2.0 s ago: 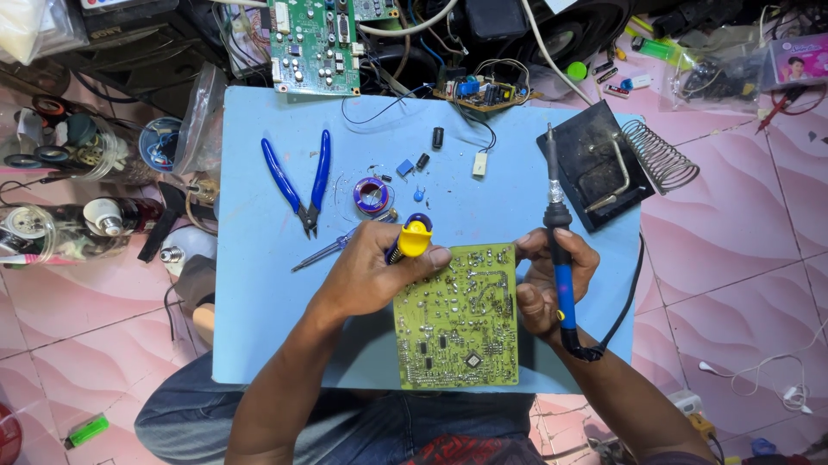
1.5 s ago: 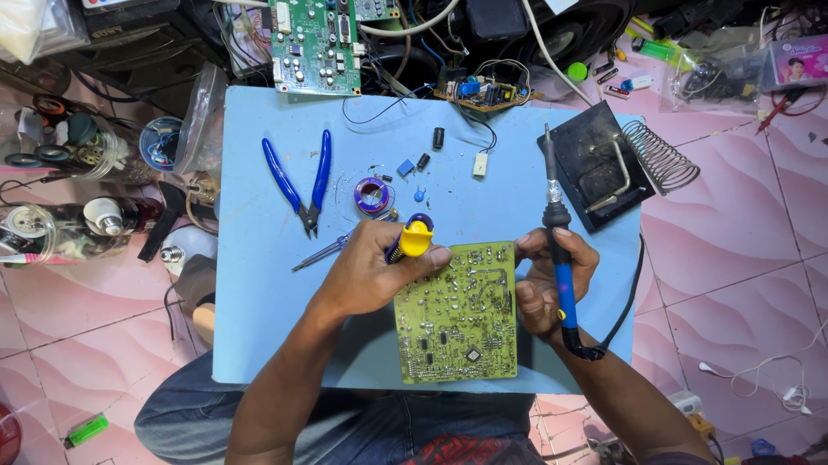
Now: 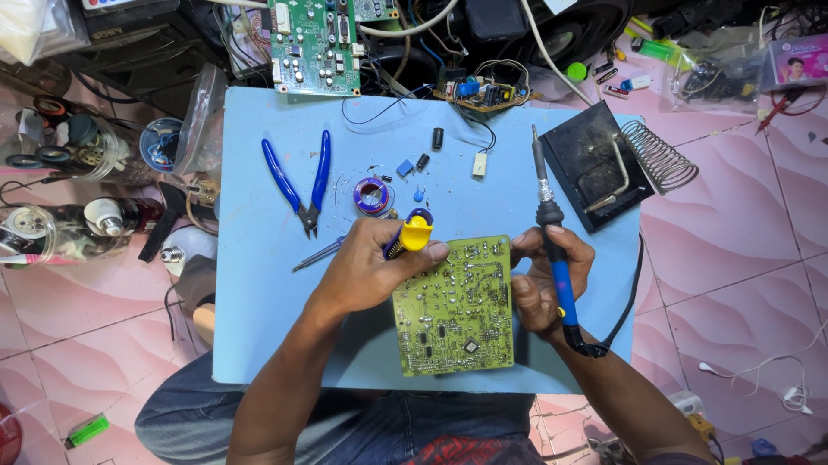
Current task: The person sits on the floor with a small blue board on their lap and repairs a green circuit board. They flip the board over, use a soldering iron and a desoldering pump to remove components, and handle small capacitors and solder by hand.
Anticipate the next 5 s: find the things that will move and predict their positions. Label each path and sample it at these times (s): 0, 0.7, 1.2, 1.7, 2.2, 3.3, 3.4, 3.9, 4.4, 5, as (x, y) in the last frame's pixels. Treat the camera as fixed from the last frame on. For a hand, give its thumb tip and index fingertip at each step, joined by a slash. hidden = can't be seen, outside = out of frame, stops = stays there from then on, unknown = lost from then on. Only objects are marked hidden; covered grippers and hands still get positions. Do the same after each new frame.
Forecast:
green circuit board: (453, 306) (451, 301) (450, 299) (469, 269) (469, 256) (451, 279) (449, 281) (450, 278) (467, 243) (467, 248)
blue and yellow desoldering pump: (409, 235) (407, 238) (405, 239) (403, 269) (403, 279) (388, 264) (389, 261) (392, 252) (413, 279) (414, 280)
left hand: (442, 248)/(421, 275) (440, 253)/(421, 273) (436, 256)/(427, 267) (453, 311)/(446, 258) (453, 315)/(447, 263) (440, 275)/(432, 251) (436, 270)/(428, 251) (437, 268)/(431, 253) (463, 302)/(453, 257) (462, 300)/(454, 257)
right hand: (515, 275)/(554, 227) (512, 273)/(552, 227) (510, 273)/(549, 227) (523, 258)/(551, 218) (523, 256)/(553, 215) (504, 265)/(542, 221) (504, 267)/(541, 221) (506, 264)/(547, 221) (508, 258)/(550, 221) (506, 256)/(550, 222)

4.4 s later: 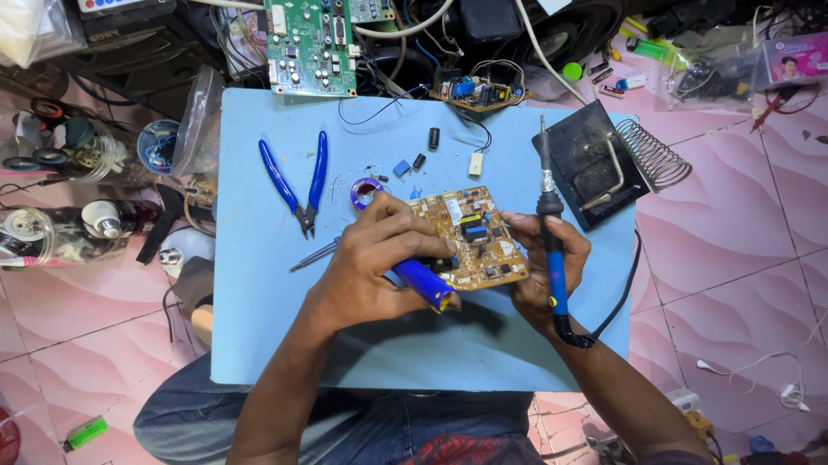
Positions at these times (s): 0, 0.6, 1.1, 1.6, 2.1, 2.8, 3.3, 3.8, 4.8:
green circuit board: (467, 240) (467, 245) (463, 260) (460, 269) (456, 273) (443, 259) (446, 259) (463, 263) (467, 269)
blue soldering iron: (551, 223) (550, 226) (545, 227) (547, 230) (543, 226) (521, 238) (523, 242) (530, 247) (527, 272)
blue and yellow desoldering pump: (414, 275) (415, 276) (409, 268) (411, 260) (413, 241) (398, 218) (396, 215) (391, 276) (395, 301)
left hand: (463, 298)/(453, 253) (462, 296)/(454, 254) (458, 282)/(448, 246) (440, 271)/(442, 243) (434, 250)/(431, 251) (415, 226)/(399, 243) (411, 230)/(396, 243) (423, 258)/(416, 270) (431, 285)/(422, 287)
right hand: (507, 256)/(549, 219) (506, 254)/(549, 220) (502, 250)/(545, 220) (503, 250)/(548, 222) (505, 244)/(542, 217) (535, 245)/(525, 219) (546, 247)/(528, 223) (528, 243)/(530, 228) (528, 269)/(527, 264)

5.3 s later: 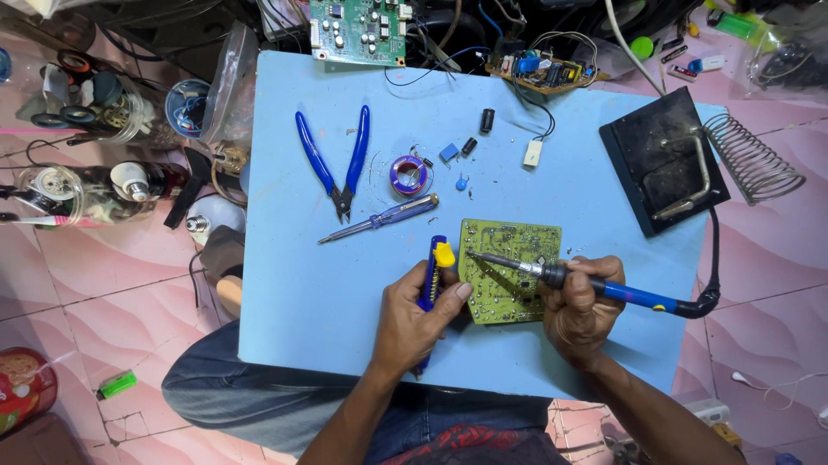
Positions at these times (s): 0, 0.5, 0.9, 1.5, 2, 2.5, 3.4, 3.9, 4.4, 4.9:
blue and yellow desoldering pump: (428, 297) (426, 296) (425, 297) (424, 297) (424, 298) (409, 296) (366, 166) (405, 272) (406, 295) (408, 293)
left hand: (466, 288)/(455, 288) (466, 284)/(454, 286) (465, 286)/(454, 287) (466, 287)/(453, 288) (466, 287)/(454, 288) (442, 283)/(434, 268) (380, 180)/(370, 173) (423, 269)/(437, 252) (435, 262)/(442, 259) (445, 256)/(446, 259)
right hand: (579, 271)/(572, 271) (558, 275)/(566, 276) (563, 279)/(572, 285) (591, 275)/(588, 271) (585, 270)/(594, 277) (583, 268)/(593, 274) (581, 262)/(588, 265) stops

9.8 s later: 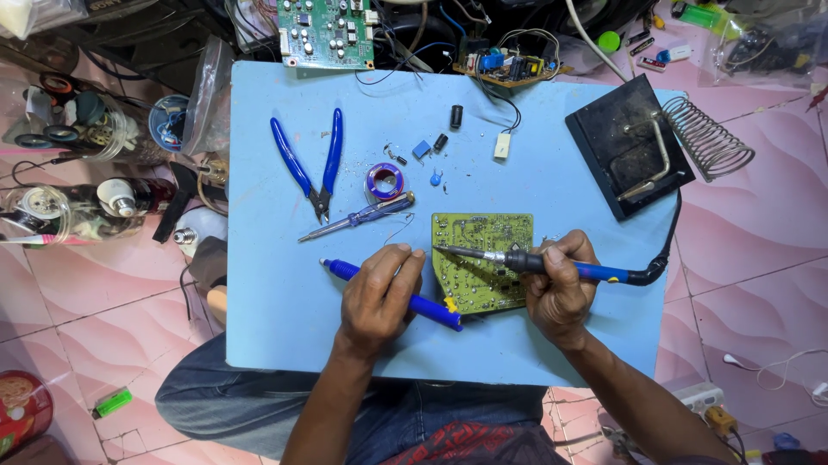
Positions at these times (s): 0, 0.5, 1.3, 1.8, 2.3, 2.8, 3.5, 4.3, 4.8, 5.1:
blue and yellow desoldering pump: (393, 292) (389, 296) (384, 293) (375, 295) (381, 297) stops
thin solder wire: (395, 234) (390, 234) (392, 234) (413, 234) stops
left hand: (415, 254)/(422, 253) (409, 255)/(415, 254) (411, 253)/(415, 253) (432, 275)/(410, 262) (446, 286)/(417, 267) (444, 282)/(419, 267) (441, 279)/(420, 270) stops

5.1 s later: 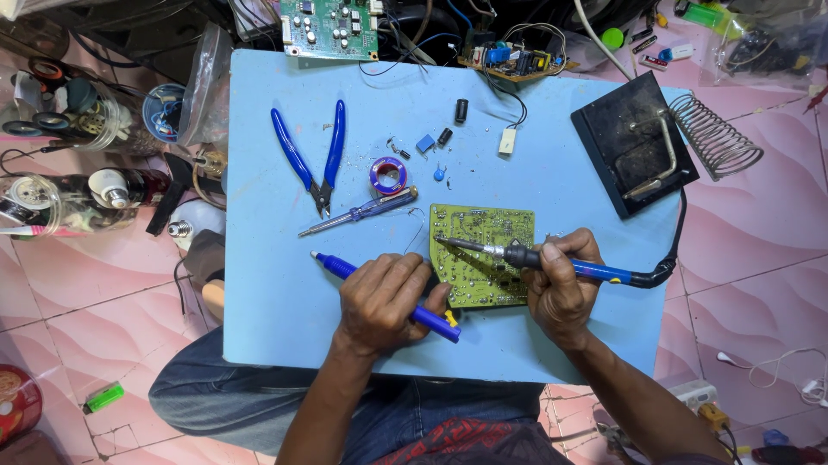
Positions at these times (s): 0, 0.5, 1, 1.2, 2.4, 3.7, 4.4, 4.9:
blue soldering iron: (534, 260) (546, 245) (541, 250) (541, 250) (536, 259) (541, 251) stops
blue and yellow desoldering pump: (387, 294) (387, 295) (388, 295) (388, 295) (389, 295) (381, 288) (374, 287) (361, 271)
left hand: (446, 281)/(428, 268) (445, 281)/(429, 269) (448, 281)/(429, 268) (448, 281)/(429, 268) (448, 282)/(430, 269) (419, 268)/(422, 254) (414, 264)/(417, 258) (397, 241)/(405, 240)
right hand: (553, 247)/(556, 251) (570, 226)/(559, 238) (565, 230)/(554, 240) (565, 232)/(558, 242) (550, 248)/(557, 249) (561, 238)/(554, 242) (559, 238)/(556, 236) (570, 229)/(559, 241)

